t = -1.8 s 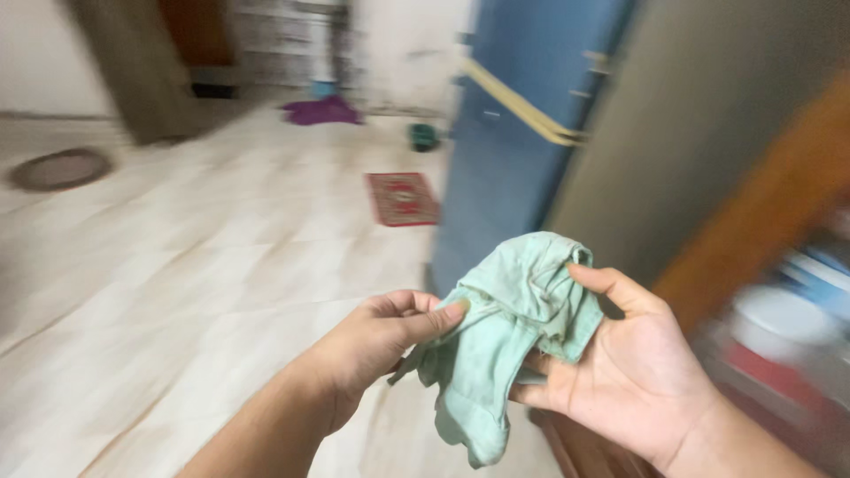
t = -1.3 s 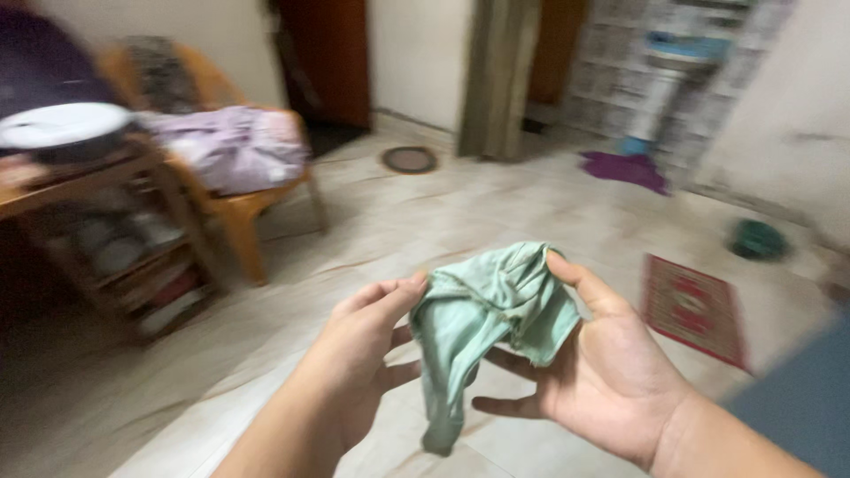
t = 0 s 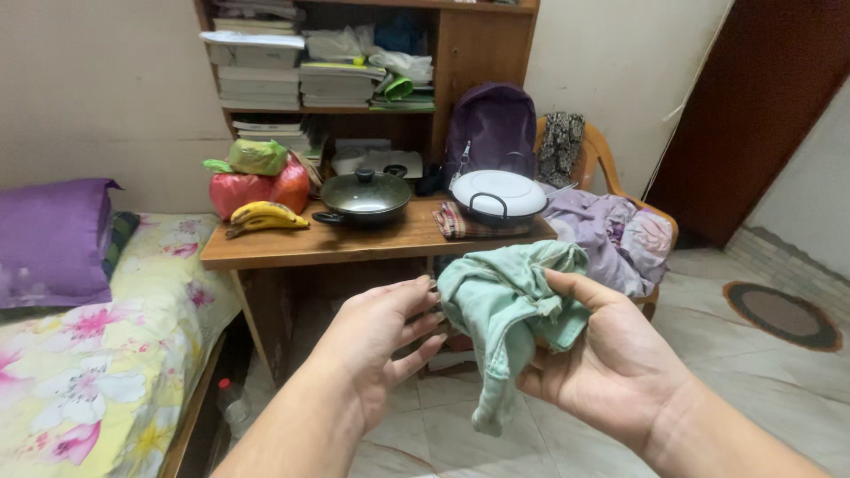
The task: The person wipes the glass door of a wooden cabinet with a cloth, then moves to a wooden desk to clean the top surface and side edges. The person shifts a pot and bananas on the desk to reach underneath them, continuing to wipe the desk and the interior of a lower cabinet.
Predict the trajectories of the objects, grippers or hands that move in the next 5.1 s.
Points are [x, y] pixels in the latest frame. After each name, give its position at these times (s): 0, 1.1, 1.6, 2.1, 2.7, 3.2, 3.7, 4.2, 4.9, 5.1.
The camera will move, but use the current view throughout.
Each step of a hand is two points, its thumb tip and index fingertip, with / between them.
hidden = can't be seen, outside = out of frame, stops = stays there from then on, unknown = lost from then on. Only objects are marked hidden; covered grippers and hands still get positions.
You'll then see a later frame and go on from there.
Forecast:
light green cloth: [511, 305] [499, 136] [478, 87] [479, 61] outside outside outside outside outside outside
left hand: [426, 272]/[434, 288] [459, 126]/[464, 135] [445, 88]/[446, 95] [435, 80]/[430, 61] [419, 31]/outside [411, 23]/outside [406, 19]/outside [400, 17]/outside [389, 17]/outside [388, 16]/outside
right hand: [554, 274]/[511, 285] [519, 105]/[495, 114] [505, 56]/[475, 60] [499, 44]/[478, 45] outside outside outside outside outside outside

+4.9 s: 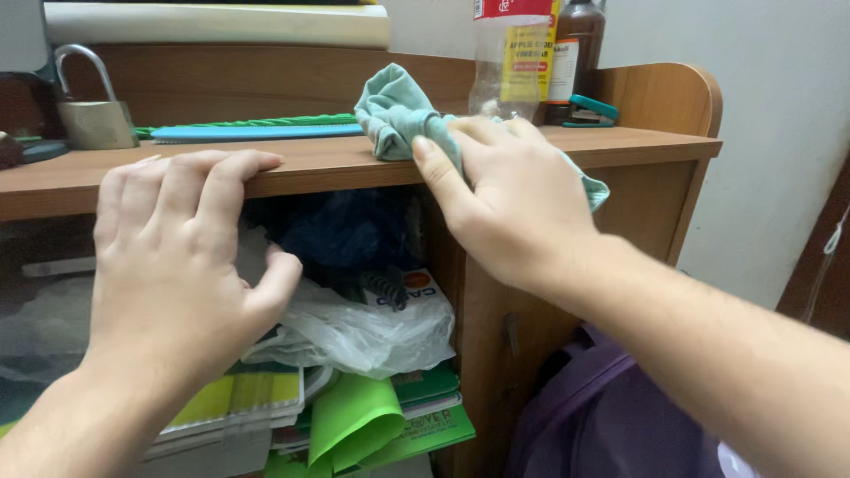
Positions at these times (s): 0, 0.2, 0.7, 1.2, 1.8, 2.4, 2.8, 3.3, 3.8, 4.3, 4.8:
light green cloth: [412, 122] [470, 108] [582, 107] [598, 110] [500, 112] [208, 122] [2, 138] [150, 124] [98, 132] [492, 268] [492, 268]
left hand: [278, 250]/[262, 160] [275, 245]/[261, 162] [344, 232]/[314, 163] [454, 224]/[455, 150] [435, 237]/[439, 148] [97, 297]/[30, 174] [24, 316]/outside [14, 318]/outside outside [184, 273]/[145, 176] [464, 334]/[460, 272]
right hand: [424, 152]/[430, 153] [504, 133]/[494, 133] [605, 128]/[607, 131] [640, 136]/[628, 136] [534, 158]/[535, 147] [230, 159]/[267, 172] [67, 197]/[85, 164] [173, 163]/[206, 147] [165, 232]/[132, 151] [524, 310]/[507, 281] [499, 300]/[491, 239]

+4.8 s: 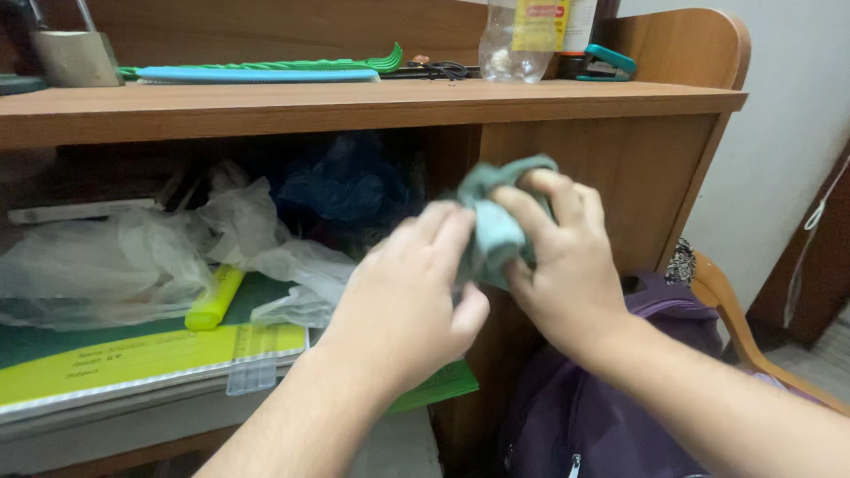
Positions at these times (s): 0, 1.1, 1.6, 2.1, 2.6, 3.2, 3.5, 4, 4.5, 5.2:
light green cloth: [498, 223] [459, 278] [478, 234] [527, 277] [671, 160] [633, 234] [704, 132] [609, 115] [606, 110] [674, 117]
crumpled white plastic bag: [308, 279] [363, 260] [259, 198] [308, 212] stops
left hand: [469, 288]/[467, 224] [342, 285]/[343, 264] [370, 265]/[342, 244] [479, 232]/[509, 124] [487, 224]/[479, 79] [490, 226]/[483, 78] [496, 224]/[484, 89] [485, 209]/[480, 86] [483, 201]/[468, 87] [494, 183]/[465, 90]
right hand: [504, 256]/[498, 192] [500, 304]/[477, 259] [510, 260]/[502, 207] [575, 299]/[539, 269] [655, 199]/[665, 154] [662, 263]/[641, 215] [725, 152]/[747, 117] [624, 143]/[633, 82] [632, 143]/[632, 78] [724, 144]/[704, 86]

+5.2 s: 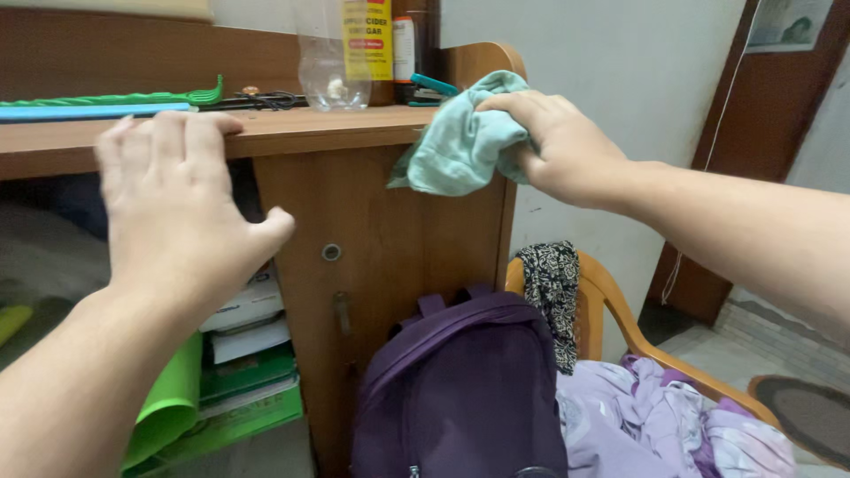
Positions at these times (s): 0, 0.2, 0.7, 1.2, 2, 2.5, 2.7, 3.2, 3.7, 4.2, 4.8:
light green cloth: [462, 139] [466, 137] [485, 138] [508, 123] [526, 76] [521, 56] [508, 47] [492, 31] [515, 185] [506, 145] [527, 186]
left hand: [278, 212]/[225, 124] [390, 212]/[351, 112] [447, 216]/[402, 104] [500, 202]/[465, 95] [564, 156]/[516, 86] [578, 95]/[544, 32] [572, 71]/[525, 36] [551, 48]/[501, 46] [531, 85]/[511, 38] [556, 112]/[540, 80] [529, 201]/[532, 154]
right hand: [506, 162]/[480, 111] [504, 157]/[486, 107] [528, 148]/[502, 107] [531, 146]/[503, 109] [531, 97]/[520, 62] [522, 37]/[502, 38] [505, 34]/[483, 33] [500, 37]/[472, 40] [489, 156]/[456, 160] [503, 167]/[465, 171] [531, 217]/[494, 205]

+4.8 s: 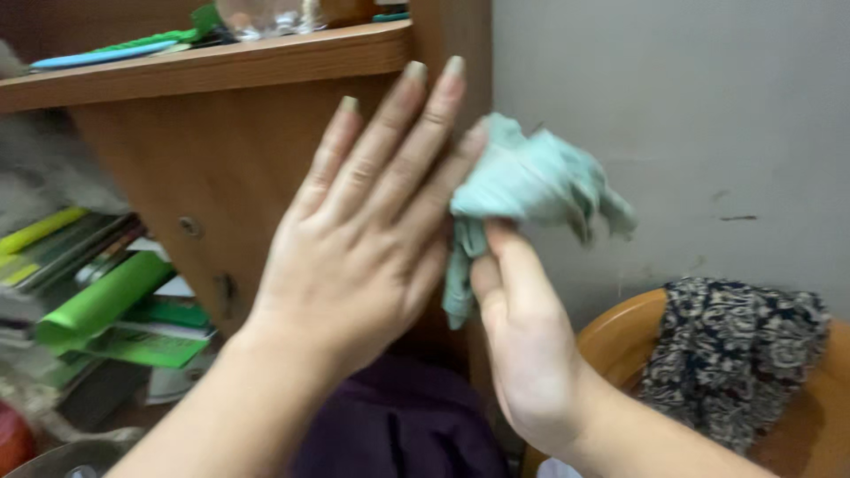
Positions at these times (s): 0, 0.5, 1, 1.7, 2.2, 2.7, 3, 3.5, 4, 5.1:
light green cloth: [531, 186] [519, 300] [516, 310] [516, 269] [511, 312] [479, 312] [479, 321] [504, 298] [521, 202] [527, 146]
left hand: [443, 227]/[470, 122] [472, 314]/[482, 249] [484, 291]/[492, 253] [481, 341]/[514, 262] [463, 359]/[517, 271] [389, 383]/[442, 281] [421, 377]/[356, 216] [471, 369]/[382, 209] [489, 334]/[370, 162] [477, 350]/[377, 179]
right hand: [497, 254]/[459, 209] [495, 295]/[463, 272] [496, 321]/[460, 308] [511, 275]/[474, 253] [507, 315]/[469, 291] [522, 287]/[433, 282] [524, 285]/[446, 304] [559, 259]/[463, 281] [527, 196]/[459, 198] [496, 154]/[450, 143]

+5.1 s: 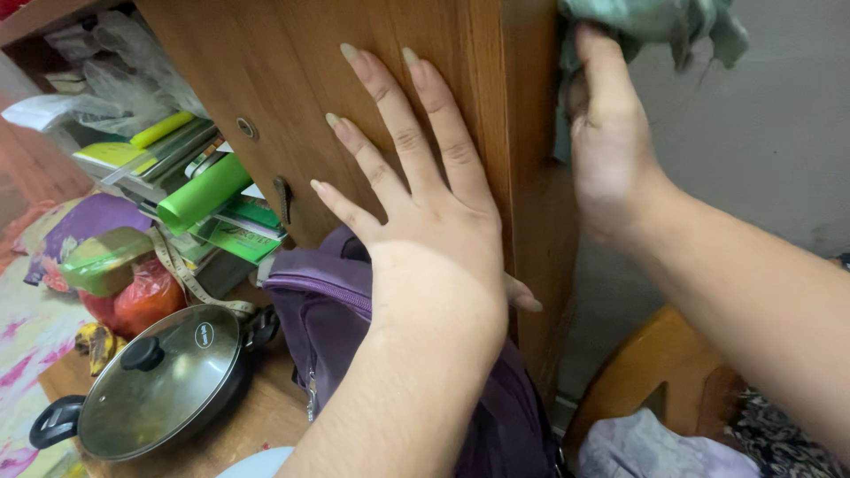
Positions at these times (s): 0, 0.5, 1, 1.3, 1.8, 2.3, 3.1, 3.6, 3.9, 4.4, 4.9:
light green cloth: [651, 24] [576, 307] [569, 362] [575, 345] [596, 301] [572, 391] [557, 375] [581, 339] [584, 391] [582, 317] [577, 354]
left hand: [524, 299]/[408, 69] [492, 254]/[427, 132] [475, 269]/[451, 161] [469, 268]/[449, 157] [487, 273]/[457, 160] [524, 281]/[467, 161] [569, 340]/[502, 206] [549, 391]/[528, 405] [540, 376]/[542, 384] [552, 367]/[537, 384] [551, 370]/[542, 378]
right hand: [593, 34]/[536, 27] [553, 293]/[521, 310] [548, 337]/[529, 366] [560, 326]/[528, 346] [568, 294]/[540, 313] [552, 398]/[520, 412] [559, 400]/[533, 414] [562, 345]/[543, 358] [560, 399]/[534, 415] [566, 340]/[563, 330] [552, 378]/[551, 373]

